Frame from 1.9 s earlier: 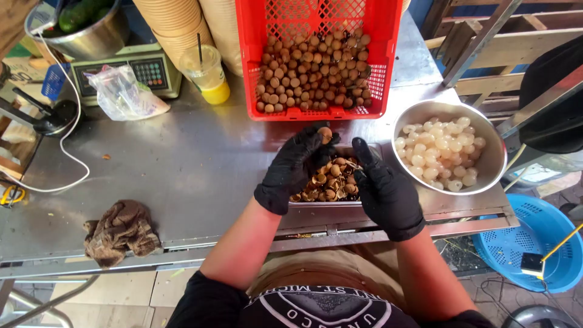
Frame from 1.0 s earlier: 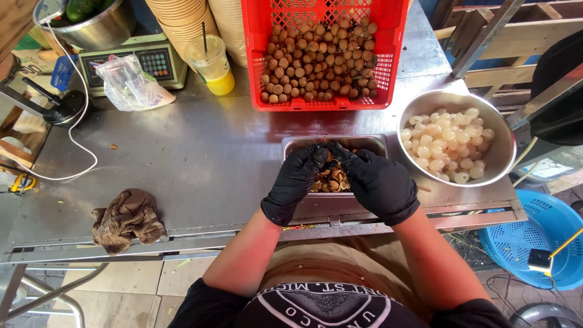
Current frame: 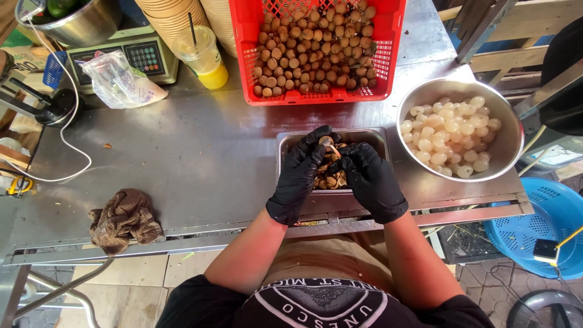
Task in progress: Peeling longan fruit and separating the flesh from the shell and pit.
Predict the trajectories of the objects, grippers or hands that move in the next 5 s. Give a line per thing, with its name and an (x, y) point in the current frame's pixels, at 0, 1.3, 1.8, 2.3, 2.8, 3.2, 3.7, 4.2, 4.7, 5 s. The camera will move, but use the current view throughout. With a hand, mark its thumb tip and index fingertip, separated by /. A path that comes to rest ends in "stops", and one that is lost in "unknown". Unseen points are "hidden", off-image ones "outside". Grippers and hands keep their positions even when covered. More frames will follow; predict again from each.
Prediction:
thin pitting tool: (335, 151) (331, 159) (331, 158) (331, 156) (345, 150) (355, 146) (356, 138) (344, 147) (339, 151) (351, 147)
longan fruit: (325, 142) (326, 153) (326, 153) (326, 154) (324, 147) (327, 141) (329, 141) (331, 141) (327, 142) (340, 149)
left hand: (325, 147)/(329, 131) (326, 141)/(324, 152) (325, 150)/(326, 148) (335, 142)/(331, 151) (323, 143)/(326, 138) (325, 137)/(327, 131) (323, 140)/(329, 137) (318, 142)/(323, 136) (321, 144)/(327, 137) (333, 153)/(338, 142)
right hand: (346, 164)/(343, 154) (335, 170)/(336, 150) (338, 166)/(335, 155) (339, 165)/(339, 156) (335, 153)/(329, 157) (353, 153)/(354, 137) (338, 145)/(341, 143) (331, 154)/(336, 144) (338, 153)/(336, 141) (346, 152)/(347, 145)

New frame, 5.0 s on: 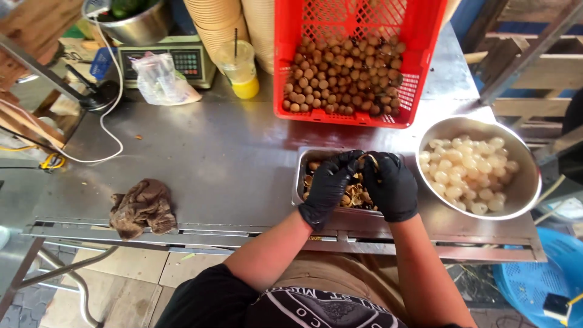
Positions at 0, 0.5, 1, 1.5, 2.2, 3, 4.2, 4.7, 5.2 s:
thin pitting tool: (373, 160) (437, 188) (453, 205) (390, 174) hidden hidden (365, 161) (355, 158) (357, 158)
longan fruit: hidden hidden hidden hidden (339, 73) (345, 155) (341, 156) (341, 167) (347, 167)
left hand: (355, 165)/(360, 155) (357, 151)/(360, 139) (361, 81)/(343, 53) (341, 62)/(341, 60) (337, 73)/(342, 65) (340, 155)/(348, 150) (338, 157)/(346, 149) (336, 169)/(344, 161) (343, 171)/(349, 157)
right hand: (367, 165)/(370, 158) (495, 140)/(488, 130) (477, 168)/(488, 151) (388, 188)/(387, 162) (340, 149)/(338, 143) (365, 176)/(358, 146) (362, 179)/(358, 151) (356, 166)/(356, 156) (356, 164)/(353, 156)

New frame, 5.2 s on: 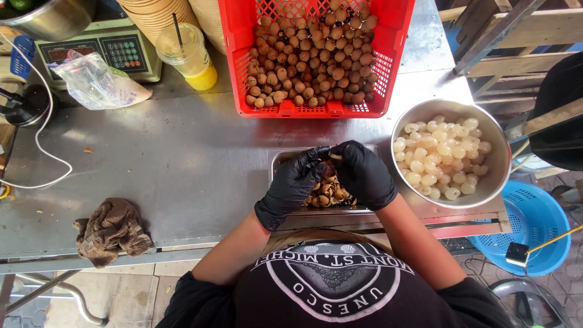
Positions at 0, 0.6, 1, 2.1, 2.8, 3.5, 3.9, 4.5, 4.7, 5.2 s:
thin pitting tool: (336, 157) (344, 153) (342, 162) (329, 162) (329, 161) (326, 167) (332, 162) (342, 153) (345, 151) (352, 147)
longan fruit: (326, 166) (322, 164) (315, 151) (321, 153) (323, 155) (318, 164) (320, 161) (323, 158) (328, 155) (331, 151)
left hand: (323, 170)/(328, 154) (318, 173)/(322, 144) (313, 157)/(316, 141) (321, 159)/(321, 144) (324, 152)/(325, 156) (321, 149)/(319, 162) (329, 154)/(321, 162) (317, 157)/(323, 150) (325, 159)/(326, 149) (320, 148)/(326, 144)
right hand: (336, 163)/(332, 154) (336, 164)/(331, 157) (346, 171)/(340, 158) (335, 173)/(331, 156) (338, 172)/(334, 159) (335, 180)/(334, 172) (336, 174)/(333, 167) (346, 175)/(340, 157) (341, 164)/(339, 152) (343, 157)/(343, 149)

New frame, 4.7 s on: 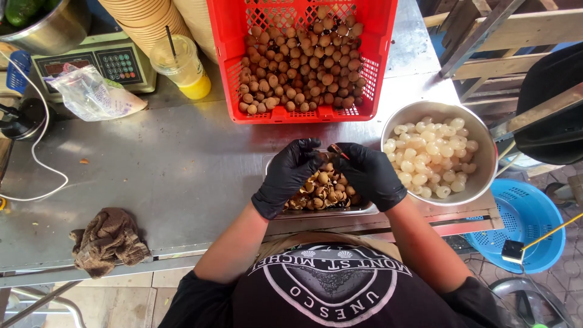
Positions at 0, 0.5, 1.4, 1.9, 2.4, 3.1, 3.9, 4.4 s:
thin pitting tool: (339, 151) (345, 147) (371, 153) (450, 164) (446, 157) (421, 165) (401, 184) (380, 185)
longan fruit: (322, 156) (325, 152) (358, 164) hidden hidden hidden hidden hidden
longan fruit: hidden hidden hidden hidden hidden hidden (321, 42) (348, 102)
left hand: (319, 160)/(320, 151) (314, 150)/(319, 145) (326, 161)/(331, 156) (357, 74)/(356, 56) (310, 64)/(314, 55) (301, 57)/(303, 51) (315, 48)/(319, 35) (336, 107)/(344, 112)
right hand: (335, 164)/(333, 153) (337, 157)/(336, 150) (362, 165)/(358, 155) (439, 163)/(451, 136) (434, 169)/(442, 142) (425, 186)/(424, 165) (411, 201)/(402, 173) (388, 204)/(381, 176)

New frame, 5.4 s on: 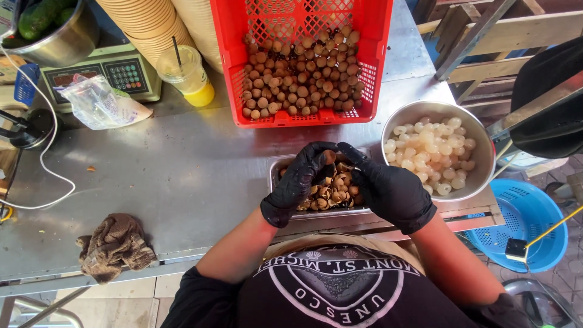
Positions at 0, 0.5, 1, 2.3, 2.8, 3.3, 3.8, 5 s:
thin pitting tool: (347, 165) (337, 172) (356, 143) (336, 164) (336, 165) (334, 166) (333, 169) hidden
longan fruit: (329, 157) (329, 166) (330, 174) (324, 157) (323, 159) (324, 160) (324, 166) (329, 165)
left hand: (323, 158)/(333, 150) (326, 166)/(332, 157) (327, 175)/(337, 178) (325, 165)/(326, 147) (325, 166)/(326, 147) (326, 170)/(325, 151) (322, 165)/(325, 167) (333, 162)/(325, 168)
right hand: (357, 186)/(346, 147) (355, 184)/(334, 153) (364, 153)/(356, 130) (346, 181)/(341, 161) (345, 175)/(341, 161) (340, 175)/(336, 163) (340, 184)/(338, 172) (337, 179)/(330, 175)

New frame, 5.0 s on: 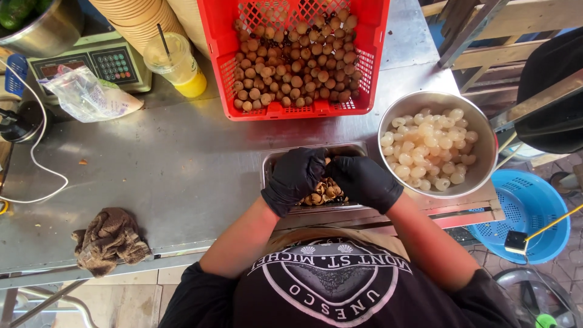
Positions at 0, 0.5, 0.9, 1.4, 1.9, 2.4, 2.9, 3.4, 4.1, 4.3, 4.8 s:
thin pitting tool: hidden hidden (350, 156) (360, 147) (359, 163) (445, 130) (361, 156) (335, 156) (329, 158) (343, 135) (331, 163)
longan fruit: hidden hidden hidden hidden hidden hidden (323, 116) (324, 144) (320, 151) (324, 161) (320, 162)
left hand: (331, 158)/(323, 164) (313, 161)/(321, 158) (319, 163)/(319, 149) (312, 159)/(316, 155) (322, 166)/(325, 157) (305, 81)/(300, 71) (320, 121)/(326, 105) (314, 145)/(324, 137) (320, 150)/(329, 144) (319, 158)/(324, 158) (316, 167)/(320, 161)
right hand: (335, 174)/(328, 171) (336, 171)/(333, 165) (345, 170)/(340, 153) (339, 162)/(340, 155) (339, 172)/(341, 158) (438, 139)/(440, 124) (376, 173)/(365, 147) (352, 172)/(332, 140) (345, 176)/(330, 145) (353, 157)/(341, 132) (332, 174)/(327, 155)

